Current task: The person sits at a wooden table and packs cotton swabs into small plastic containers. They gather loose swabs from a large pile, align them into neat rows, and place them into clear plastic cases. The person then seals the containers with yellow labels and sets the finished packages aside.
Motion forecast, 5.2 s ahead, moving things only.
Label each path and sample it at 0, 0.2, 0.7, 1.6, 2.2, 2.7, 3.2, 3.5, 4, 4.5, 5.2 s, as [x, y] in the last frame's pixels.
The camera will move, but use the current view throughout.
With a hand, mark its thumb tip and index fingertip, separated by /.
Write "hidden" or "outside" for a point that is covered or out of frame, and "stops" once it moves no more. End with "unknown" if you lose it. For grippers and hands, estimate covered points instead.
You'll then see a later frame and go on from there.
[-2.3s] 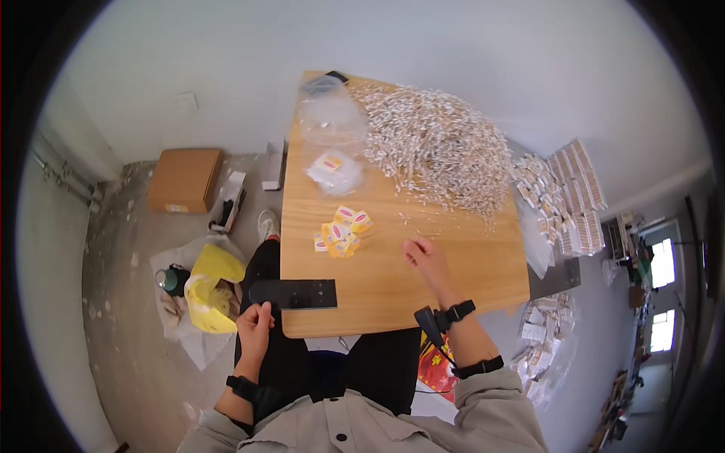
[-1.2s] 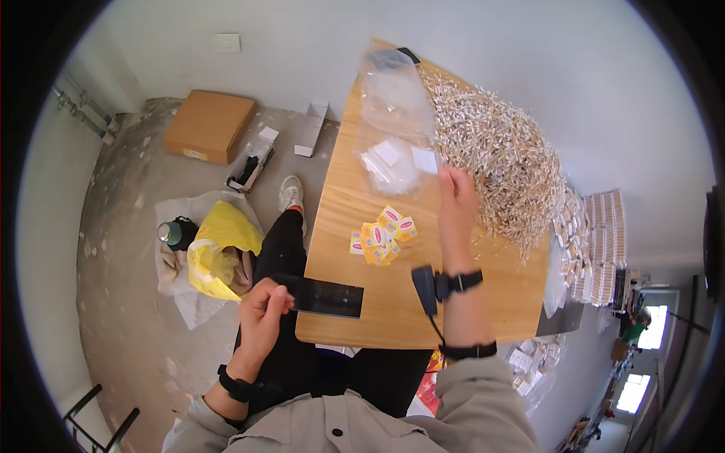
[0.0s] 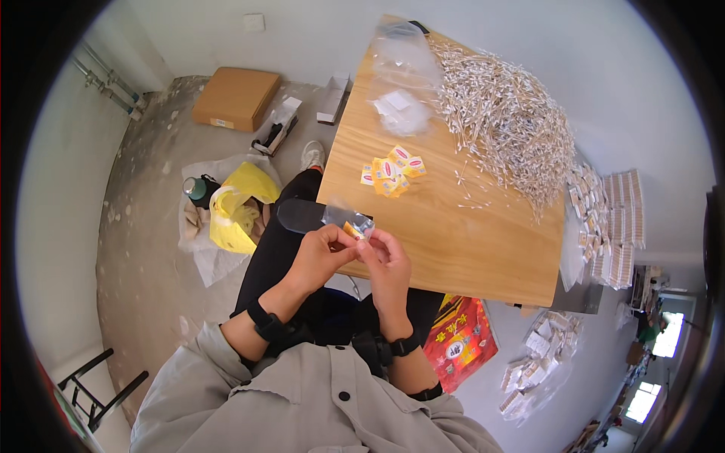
small clear plastic bag: [359, 226] [357, 225] [358, 224] [338, 231] [339, 237] [331, 240] [291, 224] [262, 217] [279, 213] [320, 220] [304, 216]
yellow paper label: [353, 231] [352, 230] [356, 230] [345, 244] [339, 248] [332, 249] [376, 232] [387, 239] [382, 243] [377, 242] [384, 168]
left hand: [360, 249]/[356, 248] [359, 245]/[355, 246] [359, 241]/[354, 241] [334, 234]/[327, 208] [331, 263]/[344, 207] [334, 267]/[336, 216] [298, 247]/[295, 200] [266, 236]/[265, 197] [277, 232]/[291, 191] [318, 239]/[333, 202] [388, 255]/[399, 208]
right hand: [362, 241]/[366, 231] [368, 236]/[369, 228] [366, 231]/[366, 220] [363, 240]/[356, 240] [350, 243]/[349, 243] [342, 244]/[341, 244] [393, 231]/[387, 230] [403, 239]/[397, 239] [397, 243]/[393, 243] [390, 242]/[386, 241] [451, 202]/[460, 189]

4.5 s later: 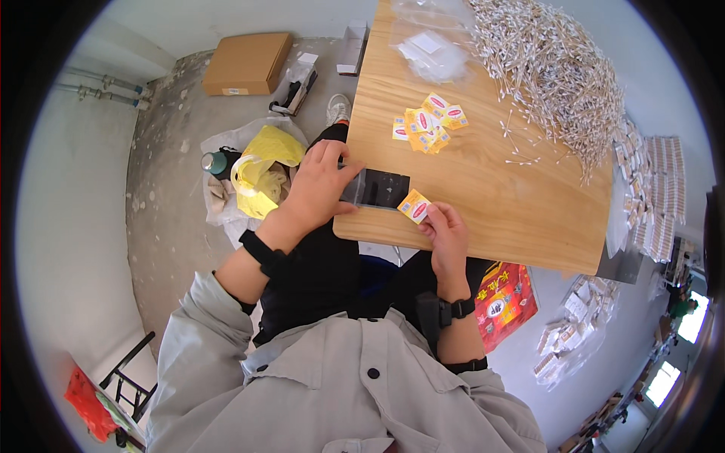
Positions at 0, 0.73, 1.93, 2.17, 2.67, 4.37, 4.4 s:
small clear plastic bag: [349, 185] [330, 182] stops
yellow paper label: [416, 206] [418, 121] stops
bunch of cotton swabs: hidden hidden [483, 166] [486, 169] [484, 177] [492, 181] [493, 181]
left hand: [349, 206]/[362, 163] [428, 220]/[440, 167] [488, 221]/[491, 176] [489, 220]/[492, 175] [487, 221]/[490, 175] [484, 212]/[489, 157] [483, 211]/[490, 155]
right hand: [431, 205]/[425, 204] [497, 158]/[506, 143] [501, 167]/[502, 158] [501, 157]/[501, 148] [531, 153]/[539, 148] [499, 165]/[498, 162] [501, 163]/[499, 160]

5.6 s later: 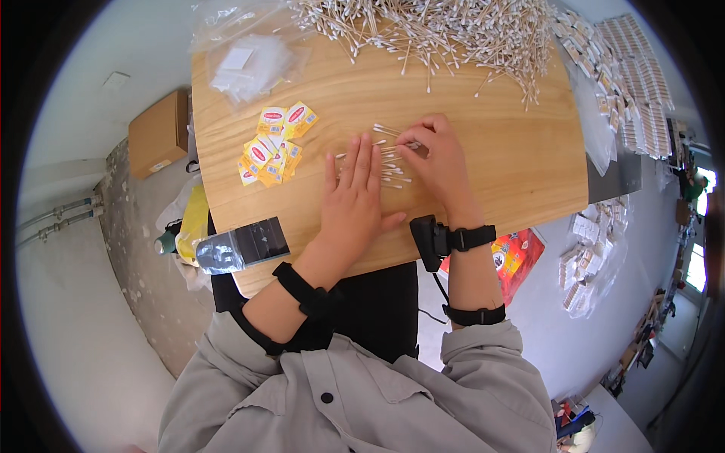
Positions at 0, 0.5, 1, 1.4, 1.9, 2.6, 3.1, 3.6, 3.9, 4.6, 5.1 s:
bunch of cotton swabs: [386, 162] [385, 153] [388, 159] [383, 160] [388, 161] [374, 157] [368, 159] [371, 157] [373, 161] [364, 165] [370, 166]
left hand: [399, 217]/[374, 146] [404, 194]/[364, 119] [404, 210]/[375, 132] [394, 210]/[366, 137] [387, 203]/[364, 128] [375, 186]/[319, 131] [381, 193]/[323, 135] [384, 197]/[351, 127] [389, 208]/[360, 136] [377, 203]/[322, 137] [392, 218]/[354, 147]
right hand: [402, 147]/[404, 142] [409, 134]/[410, 131] [403, 130]/[401, 125] [387, 130]/[384, 126] [437, 132]/[423, 119] [451, 132]/[424, 112] [426, 126]/[404, 107] [423, 127]/[403, 106] [424, 129]/[401, 109] [432, 128]/[412, 110] [386, 137]/[390, 125]

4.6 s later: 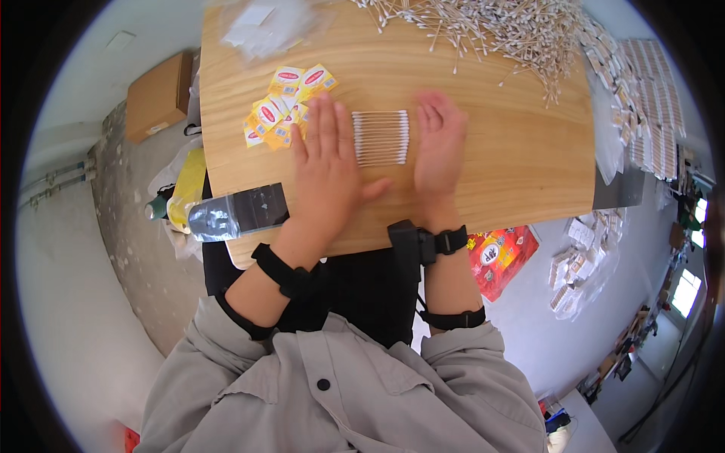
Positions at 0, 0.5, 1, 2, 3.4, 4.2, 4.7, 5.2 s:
bunch of cotton swabs: [381, 138] [386, 140] [387, 144] [279, 198] [269, 203] [261, 202] [261, 204] [247, 206]
single cotton swab: [379, 112] [387, 114] [392, 96] [399, 99] stops
single cotton swab: [379, 116] [387, 118] [389, 109] [395, 110] stops
left hand: [388, 179]/[340, 104] [401, 197]/[372, 118] [402, 194]/[372, 119] [312, 234]/[260, 179] [293, 235]/[258, 190] [246, 213]/[235, 211] [239, 209]/[230, 212] [243, 208]/[229, 202]
right hand: [457, 110]/[436, 89] [406, 113]/[410, 102] [425, 118]/[417, 99] [301, 159]/[301, 125] [284, 162]/[278, 138] [280, 165]/[277, 138] [277, 164]/[272, 139] [261, 169]/[257, 143]

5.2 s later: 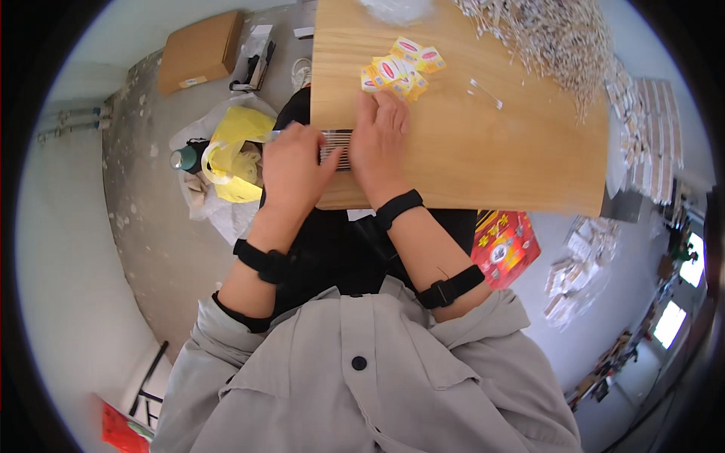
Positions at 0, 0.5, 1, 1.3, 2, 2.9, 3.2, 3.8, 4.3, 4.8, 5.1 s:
small clear plastic bag: [294, 147] [299, 153] [307, 151] [308, 152] [290, 154] [309, 151] stops
yellow paper label: [386, 70] [386, 70] [386, 70] [397, 67] [402, 82] [384, 137] [362, 142] [337, 150] stops
left hand: [334, 150]/[319, 140] [298, 133]/[304, 141] [293, 136]/[303, 141] [294, 139]/[302, 145] [367, 194]/[345, 131] [286, 137]/[288, 135] [294, 141]/[303, 143] [295, 141]/[305, 143] [292, 139]/[303, 143] [301, 140]/[306, 141] [304, 141]/[308, 142]
right hand: [362, 117]/[365, 92] [359, 116]/[360, 92] [387, 86]/[407, 65] [387, 79]/[409, 63] [393, 82]/[399, 85] [392, 137]/[393, 132] [375, 147]/[383, 136] [353, 153]/[366, 131] [378, 128]/[384, 113] [360, 127]/[364, 108] [353, 129]/[359, 107]

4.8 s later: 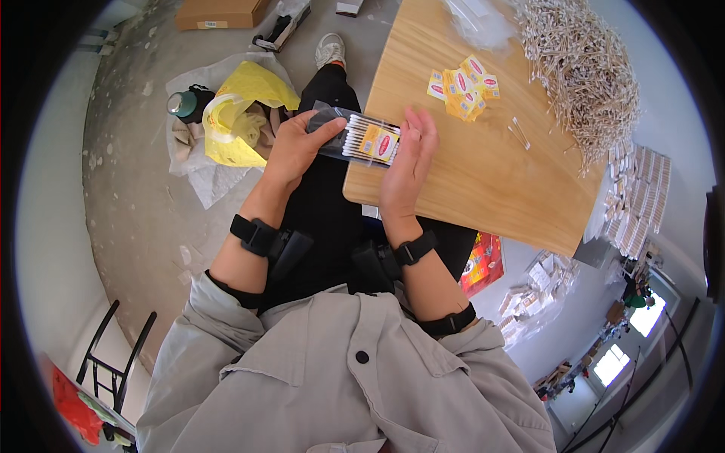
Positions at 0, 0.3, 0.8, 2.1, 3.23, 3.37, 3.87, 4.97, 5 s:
right hand: [415, 130]/[418, 110] [410, 129]/[415, 108] [421, 132]/[421, 109] [387, 144]/[395, 143] [396, 147]/[403, 146] [393, 146]/[401, 144] [392, 142]/[400, 144] [401, 129]/[409, 106] [399, 128]/[408, 105]

